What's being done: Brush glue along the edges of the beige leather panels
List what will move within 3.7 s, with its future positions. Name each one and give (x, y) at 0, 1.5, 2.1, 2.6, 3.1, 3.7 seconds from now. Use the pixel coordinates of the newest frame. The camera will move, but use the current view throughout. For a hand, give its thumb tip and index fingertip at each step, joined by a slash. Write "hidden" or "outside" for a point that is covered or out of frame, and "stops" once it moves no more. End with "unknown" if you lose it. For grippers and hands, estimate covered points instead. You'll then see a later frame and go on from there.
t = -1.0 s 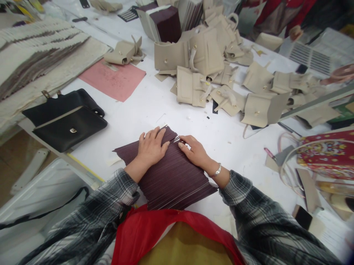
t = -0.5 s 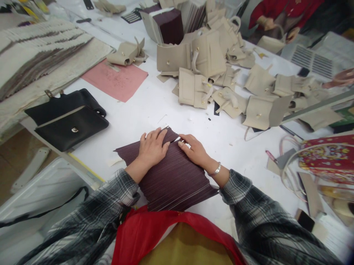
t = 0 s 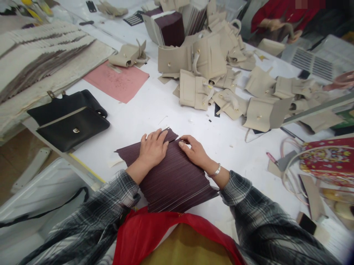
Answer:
right hand: (180, 143)/(179, 138) (175, 140)/(175, 134) (174, 139)/(172, 132) (174, 139)/(172, 132) (172, 138)/(171, 131) (169, 136)/(170, 127)

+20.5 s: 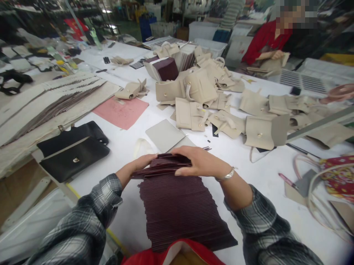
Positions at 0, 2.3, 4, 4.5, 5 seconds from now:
stack of maroon leather panels: (178, 202) (180, 209) (184, 211) (182, 208) (178, 208)
left hand: (159, 156)/(162, 158) (156, 167)/(162, 159) (209, 199)/(210, 168) (162, 154)/(162, 156) (150, 148)/(160, 159)
right hand: (173, 169)/(169, 157) (197, 157)/(192, 162) (186, 159)/(184, 152) (193, 152)/(187, 157) (183, 173)/(180, 168)

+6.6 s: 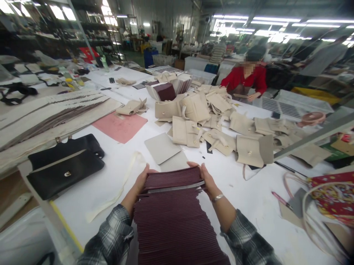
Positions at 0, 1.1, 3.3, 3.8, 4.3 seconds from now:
stack of maroon leather panels: (174, 217) (171, 207) (176, 223) stops
pair of grey-backed maroon panels: (165, 152) (176, 159) (192, 153) (166, 166) (159, 174)
right hand: (207, 163)/(193, 162) (189, 166)/(192, 163) (200, 148)/(202, 138) (170, 157)/(171, 164) (168, 189)/(163, 163)

